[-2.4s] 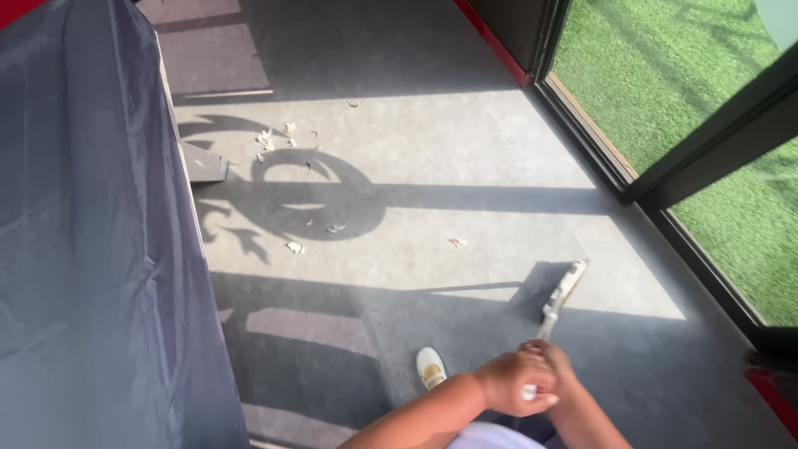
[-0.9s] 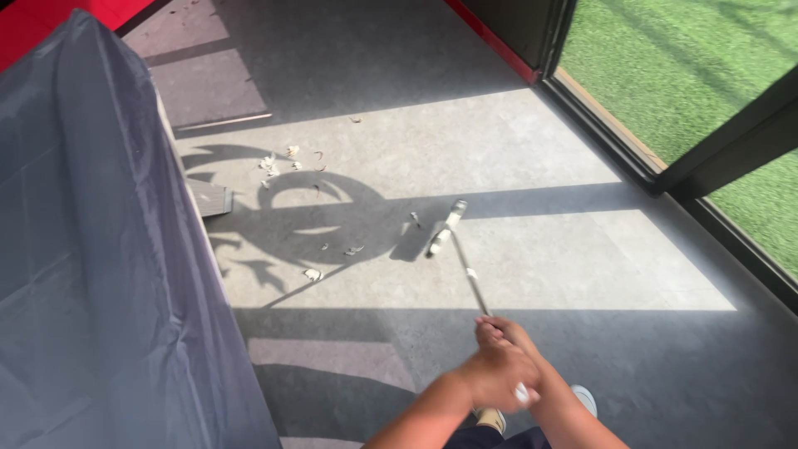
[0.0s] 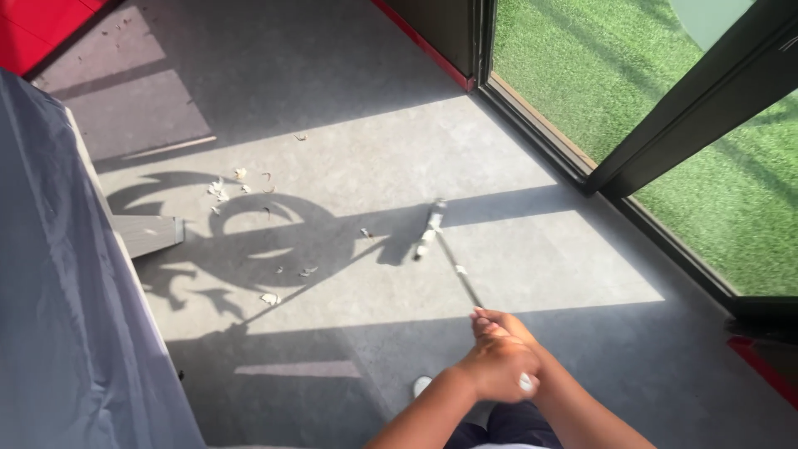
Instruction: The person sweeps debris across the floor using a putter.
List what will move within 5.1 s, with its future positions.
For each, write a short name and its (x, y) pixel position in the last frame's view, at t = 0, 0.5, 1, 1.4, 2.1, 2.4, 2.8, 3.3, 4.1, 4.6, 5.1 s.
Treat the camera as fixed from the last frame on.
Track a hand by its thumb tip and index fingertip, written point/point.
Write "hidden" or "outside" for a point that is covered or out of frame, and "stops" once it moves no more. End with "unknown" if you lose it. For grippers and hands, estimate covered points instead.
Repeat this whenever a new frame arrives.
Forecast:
long-handled broom with white head: (453, 259) (607, 297) (486, 230) (564, 245) (445, 179) (503, 198) (410, 152) (514, 134) (490, 110) (416, 96) (454, 92)
left hand: (529, 383)/(522, 382) (617, 366)/(603, 362) (582, 327)/(574, 326) (572, 324)/(553, 323) (481, 258)/(470, 257) (489, 250)/(475, 251) (471, 210)/(458, 212) (525, 175)/(509, 180) (517, 148)/(502, 156) (504, 138)/(496, 142) (469, 129)/(460, 131)
right hand: (479, 311)/(483, 324) (576, 316)/(583, 327) (531, 285)/(529, 289) (538, 280)/(551, 290) (468, 229)/(469, 237) (481, 233)/(485, 239) (426, 198)/(438, 200) (495, 177)/(505, 181) (484, 155)/(494, 155) (451, 139)/(464, 136) (458, 141)/(467, 144)

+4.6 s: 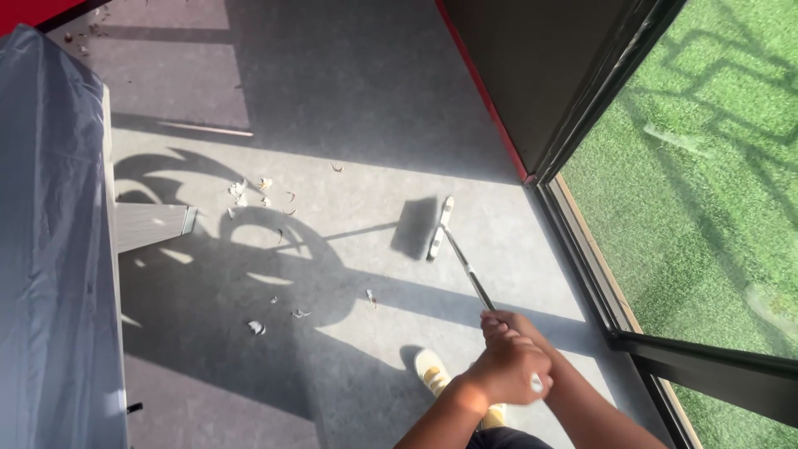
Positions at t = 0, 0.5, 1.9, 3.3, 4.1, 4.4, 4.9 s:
long-handled broom with white head: (461, 257) (506, 254) (397, 187) (355, 374) (335, 408) (325, 360) (296, 371)
small white and brown scrap: (372, 297) (372, 297) (372, 297) (372, 297) (372, 297) (347, 247) hidden
left hand: (544, 381)/(534, 381) (508, 340)/(496, 339) (457, 269)/(448, 269) (434, 296)/(433, 301) (426, 308)/(429, 319) (406, 294)/(407, 302) (385, 353)/(390, 352)
right hand: (485, 311)/(501, 320) (493, 290)/(501, 302) (422, 239)/(436, 247) (409, 348)/(410, 349) (403, 367)/(401, 361) (375, 320)/(382, 324) (373, 359)/(371, 347)

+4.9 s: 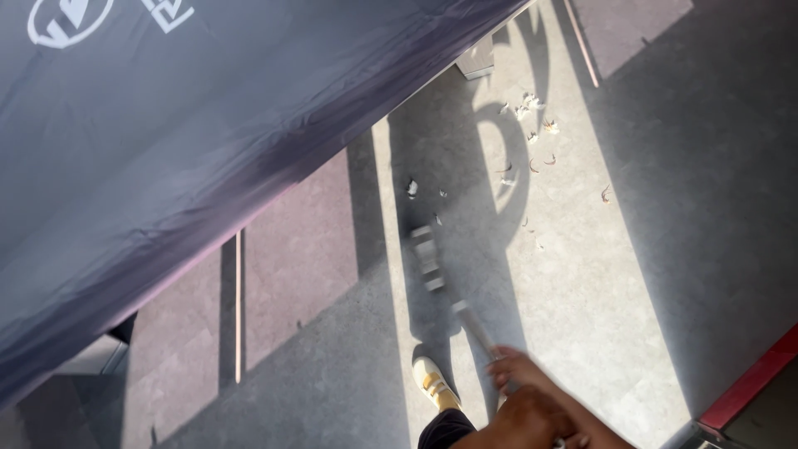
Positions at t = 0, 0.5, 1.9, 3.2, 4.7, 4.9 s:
long-handled broom with white head: (455, 299) (434, 273) (448, 221) (531, 231) (622, 192) (668, 251)
thin white scrap: (436, 221) (420, 216) (497, 172) hidden hidden hidden
curved brown scrap: (605, 195) (605, 195) (605, 195) (605, 195) (620, 181) (624, 153)
left hand: (561, 432)/(562, 434) (532, 364)/(514, 365) (556, 319)/(540, 325) (648, 305)/(623, 309) (606, 302)/(587, 291) (636, 303)/(613, 294)
right hand: (490, 367)/(490, 351) (471, 316)/(472, 312) (475, 290)/(477, 278) (549, 284)/(549, 279) (585, 253)/(582, 259) (613, 280)/(613, 291)

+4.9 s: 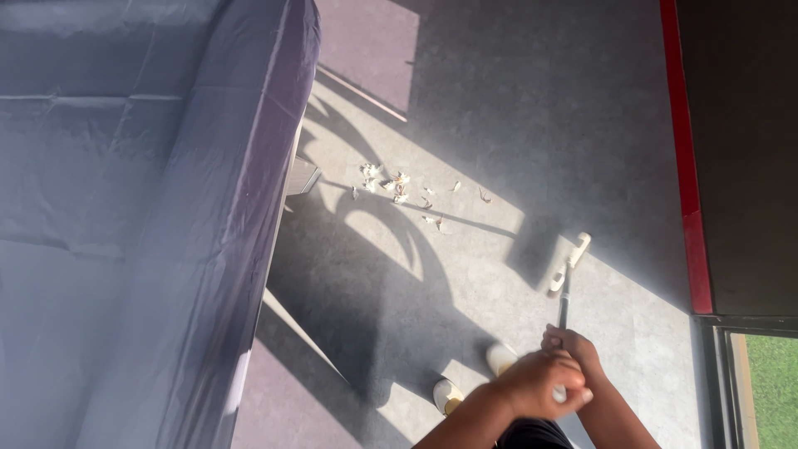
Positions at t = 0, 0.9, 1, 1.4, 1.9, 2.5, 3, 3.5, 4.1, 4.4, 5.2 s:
long-handled broom with white head: (566, 289) (666, 262) (672, 258) (546, 193) (657, 231) (557, 185) (594, 180) (676, 132) (563, 119) (553, 124) (491, 147)
curved brown scrap: (484, 196) (484, 196) (484, 196) (484, 196) (484, 196) (484, 196) (484, 196) (484, 196) (484, 196) (455, 166) hidden
left hand: (586, 397)/(563, 397) (702, 357)/(679, 358) (693, 334)/(672, 335) (646, 285)/(630, 292) (697, 304)/(671, 308) (658, 286)/(655, 288) (655, 247)/(645, 249) (769, 214)/(761, 216) (650, 171)/(648, 172) (670, 193)/(689, 187) (595, 217)/(602, 212)
right hand: (549, 327)/(557, 340) (611, 306)/(619, 315) (611, 304)/(620, 312) (571, 246)/(578, 254) (622, 280)/(626, 287) (588, 248)/(589, 254) (592, 225)/(595, 232) (684, 202)/(676, 206) (599, 161)/(587, 158) (605, 176)/(593, 168) (530, 194)/(539, 197)

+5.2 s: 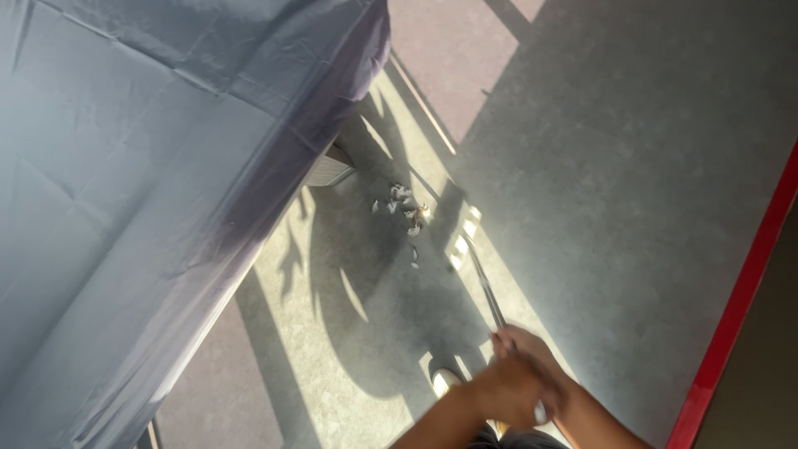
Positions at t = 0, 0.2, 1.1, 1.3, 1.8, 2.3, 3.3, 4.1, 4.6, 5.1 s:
long-handled broom with white head: (480, 272) (485, 306) (388, 293) (396, 285) (425, 214) (404, 310) outside outside outside outside
cluster of white debris scraps: (407, 207) (407, 207) (407, 207) (407, 207) (395, 185) (393, 216) hidden hidden hidden hidden
left hand: (538, 417)/(549, 415) (533, 425)/(536, 426) (545, 328)/(538, 324) (522, 262)/(510, 275) (547, 237)/(540, 247) (522, 291)/(517, 296) outside outside outside outside
right hand: (501, 336)/(507, 345) (493, 350)/(496, 359) (458, 316)/(453, 306) (446, 287)/(444, 279) (466, 234)/(465, 229) (456, 298)/(462, 298) outside outside outside outside

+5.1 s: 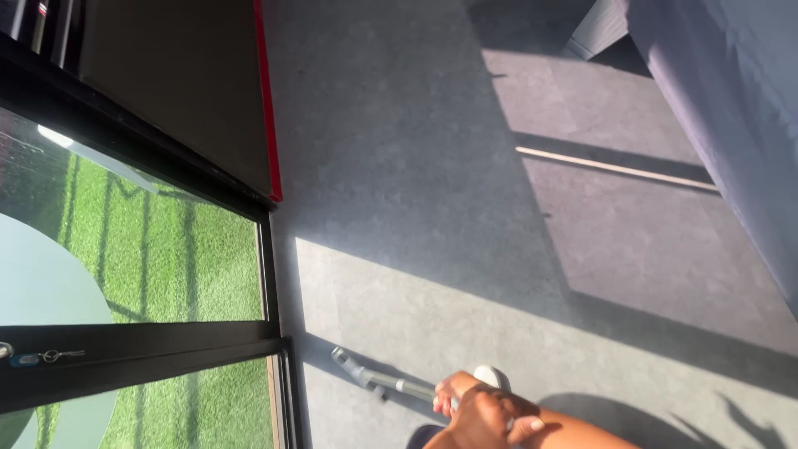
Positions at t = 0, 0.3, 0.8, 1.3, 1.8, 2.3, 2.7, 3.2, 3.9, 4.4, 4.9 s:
long-handled broom with white head: (393, 383) (458, 276) (396, 276) (417, 201) (348, 229) (414, 147) (399, 134) (416, 110) (360, 153) (417, 55) (317, 89)
left hand: (550, 418)/(507, 409) (564, 370)/(549, 366) (519, 347)/(506, 342) (487, 261)/(478, 262) (448, 268)/(441, 269) (473, 184)/(467, 188) (468, 169)/(462, 170) (486, 126)/(481, 134) (445, 150)/(440, 158) (441, 80)/(438, 91) (386, 88)/(381, 96)
right hand: (447, 384)/(445, 390) (484, 319)/(485, 316) (438, 325)/(441, 318) (445, 251)/(448, 248) (394, 268)/(394, 265) (435, 196)/(438, 197) (421, 197)/(424, 193) (441, 151)/(447, 152) (392, 183)/(392, 188) (424, 108)/(427, 109) (352, 125)/(358, 127)

